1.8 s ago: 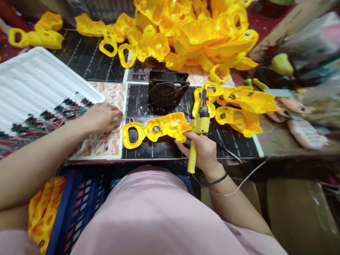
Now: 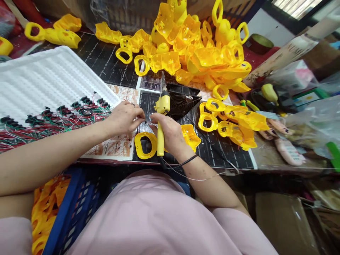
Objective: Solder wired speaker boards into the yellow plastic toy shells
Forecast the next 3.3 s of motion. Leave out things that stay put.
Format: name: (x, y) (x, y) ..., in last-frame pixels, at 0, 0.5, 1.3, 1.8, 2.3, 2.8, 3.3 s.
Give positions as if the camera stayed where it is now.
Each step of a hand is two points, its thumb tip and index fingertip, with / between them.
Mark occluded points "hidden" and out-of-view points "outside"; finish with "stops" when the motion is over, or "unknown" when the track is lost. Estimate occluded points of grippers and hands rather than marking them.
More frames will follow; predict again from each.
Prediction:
yellow soldering gun: (161, 110) (163, 111) (182, 121) (193, 132) (302, 141) (274, 134) (269, 127)
yellow toy shell with speaker: (168, 140) (168, 140) (166, 139) (165, 137) (240, 129) (230, 127) (232, 122)
yellow toy shell with ring handle: (237, 114) (237, 114) (237, 114) (237, 114) (237, 114) (235, 107) (246, 105)
left hand: (143, 119)/(142, 119) (143, 119)/(142, 119) (130, 115)/(130, 117) (152, 131)/(147, 130) (200, 121)/(199, 111) (211, 100)/(205, 96) (217, 104)/(212, 99)
right hand: (153, 124)/(148, 117) (156, 124)/(150, 117) (173, 133)/(167, 128) (186, 136)/(182, 132) (264, 143)/(270, 138) (249, 137)/(253, 132) (246, 133)/(251, 125)

